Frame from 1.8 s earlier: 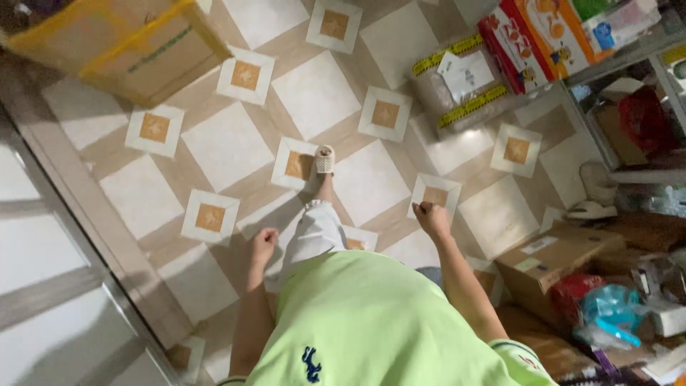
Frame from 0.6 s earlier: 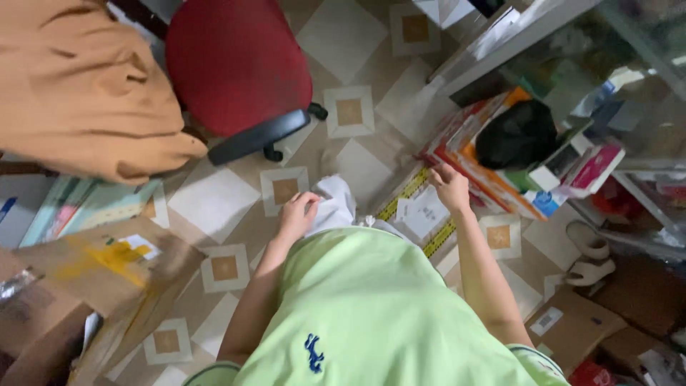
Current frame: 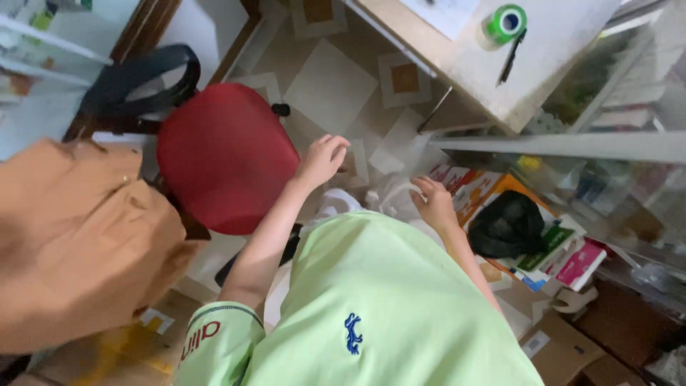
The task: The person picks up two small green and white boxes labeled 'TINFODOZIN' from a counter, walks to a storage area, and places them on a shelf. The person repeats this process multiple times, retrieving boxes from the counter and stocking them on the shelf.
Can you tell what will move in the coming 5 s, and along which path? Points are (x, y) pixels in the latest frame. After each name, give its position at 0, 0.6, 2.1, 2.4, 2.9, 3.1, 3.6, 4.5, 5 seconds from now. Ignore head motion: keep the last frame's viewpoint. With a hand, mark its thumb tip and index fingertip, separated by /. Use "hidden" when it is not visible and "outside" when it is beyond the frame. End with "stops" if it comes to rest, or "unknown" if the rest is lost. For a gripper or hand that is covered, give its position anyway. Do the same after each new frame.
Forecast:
green and white TINFODOZIN box: hidden hidden outside (425, 65) (467, 272) (461, 340) outside outside outside
green and white TINFODOZIN box: hidden hidden outside (412, 37) (447, 229) (447, 295) outside outside outside
left hand: (343, 152)/(345, 149) (328, 98)/(327, 94) outside (401, 55)/(419, 38) (425, 240)/(454, 223) (427, 300)/(459, 294) outside outside outside
right hand: (411, 195)/(412, 183) outside outside (436, 43)/(460, 29) (450, 258)/(481, 264) (443, 323)/(475, 336) outside outside outside

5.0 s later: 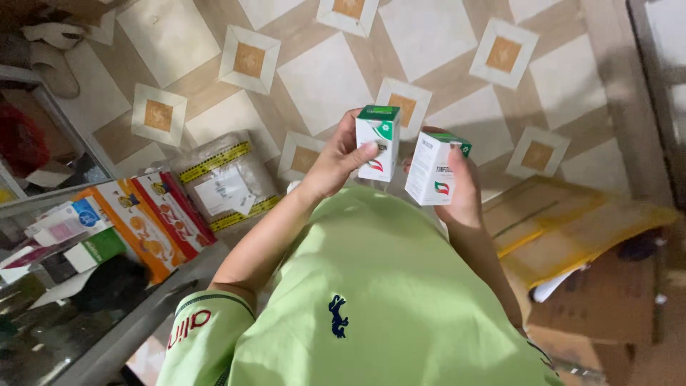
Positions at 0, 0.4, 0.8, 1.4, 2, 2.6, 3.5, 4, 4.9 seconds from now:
green and white TINFODOZIN box: (435, 168) (529, 98) outside outside outside outside outside outside outside
green and white TINFODOZIN box: (377, 143) (458, 62) outside outside outside outside outside outside outside
left hand: (372, 146)/(377, 118) (471, 85)/(444, 50) outside outside outside outside outside outside outside
right hand: (457, 152)/(425, 134) (550, 83)/(499, 85) outside outside outside outside outside outside outside

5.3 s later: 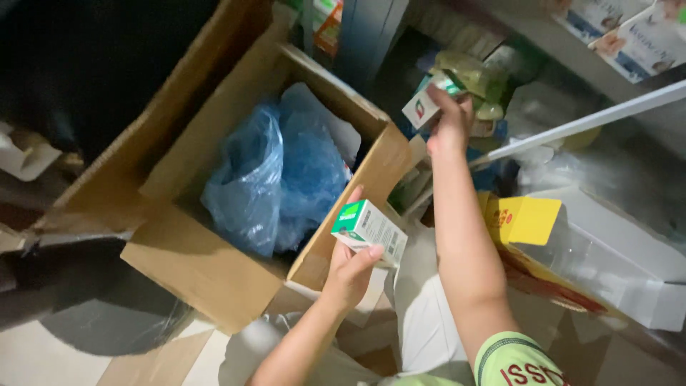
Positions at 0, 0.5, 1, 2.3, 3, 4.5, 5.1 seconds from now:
green and white TINFODOZIN box: (431, 101) (409, 52) (403, 56) (404, 46) stops
green and white TINFODOZIN box: (370, 232) (374, 238) (375, 246) (371, 237) (435, 122) (393, 63) (394, 71)
left hand: (381, 252)/(363, 195) (389, 256)/(359, 197) (391, 264)/(364, 205) (393, 265)/(354, 214) (368, 255)/(349, 220) (358, 262)/(351, 235) (380, 265)/(374, 235)
right hand: (438, 85)/(450, 79) (400, 51)/(419, 40) (401, 60)/(408, 65) (403, 275)/(356, 209) (433, 141)/(442, 90) (378, 81)/(394, 70) (414, 81)/(421, 63)

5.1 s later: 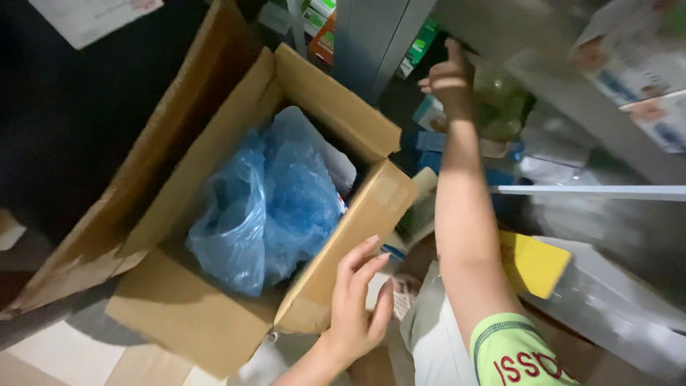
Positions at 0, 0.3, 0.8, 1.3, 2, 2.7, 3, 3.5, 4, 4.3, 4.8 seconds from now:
left hand: (388, 282)/(383, 256) (422, 309)/(431, 285) outside outside outside outside outside unknown
right hand: (436, 66)/(444, 46) (446, 122)/(455, 98) outside outside outside unknown

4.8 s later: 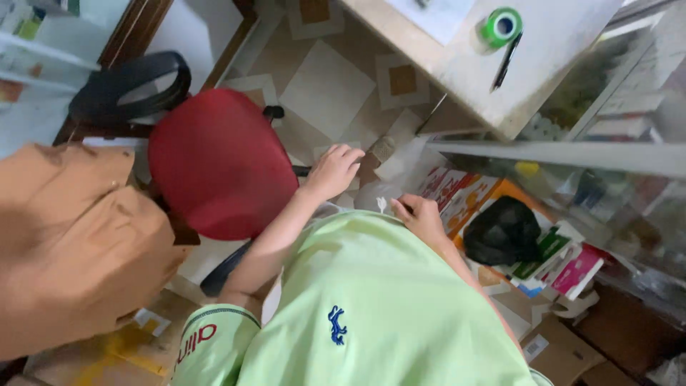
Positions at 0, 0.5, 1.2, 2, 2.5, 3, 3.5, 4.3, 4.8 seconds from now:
green and white TINFODOZIN box: hidden hidden outside outside (485, 86) (448, 257) (434, 326) outside outside
green and white TINFODOZIN box: hidden hidden outside outside (466, 110) (434, 284) (391, 345) outside outside
left hand: (357, 168)/(361, 156) (384, 47)/(384, 25) outside outside (458, 120)/(504, 64) (429, 257)/(463, 248) (421, 327)/(447, 323) outside outside
right hand: (395, 204)/(398, 208) (484, 67)/(475, 76) (417, 86)/(407, 88) (403, 109)/(397, 110) (425, 110)/(483, 119) (421, 286)/(443, 279) (380, 346)/(398, 338) outside outside

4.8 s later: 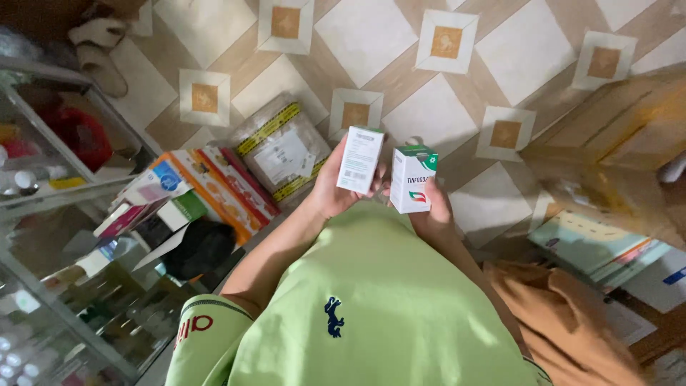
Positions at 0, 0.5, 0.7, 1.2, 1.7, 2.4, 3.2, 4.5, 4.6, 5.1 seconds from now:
green and white TINFODOZIN box: (360, 160) (502, 92) (526, 60) outside outside outside outside outside outside outside
green and white TINFODOZIN box: (414, 179) (554, 118) (578, 91) outside outside outside outside outside outside outside
left hand: (344, 137)/(382, 147) (497, 62)/(535, 72) (522, 28)/(562, 43) outside outside outside outside outside outside outside
right hand: (433, 182)/(403, 167) (585, 118)/(542, 102) (614, 91)/(561, 79) outside outside outside outside outside outside outside

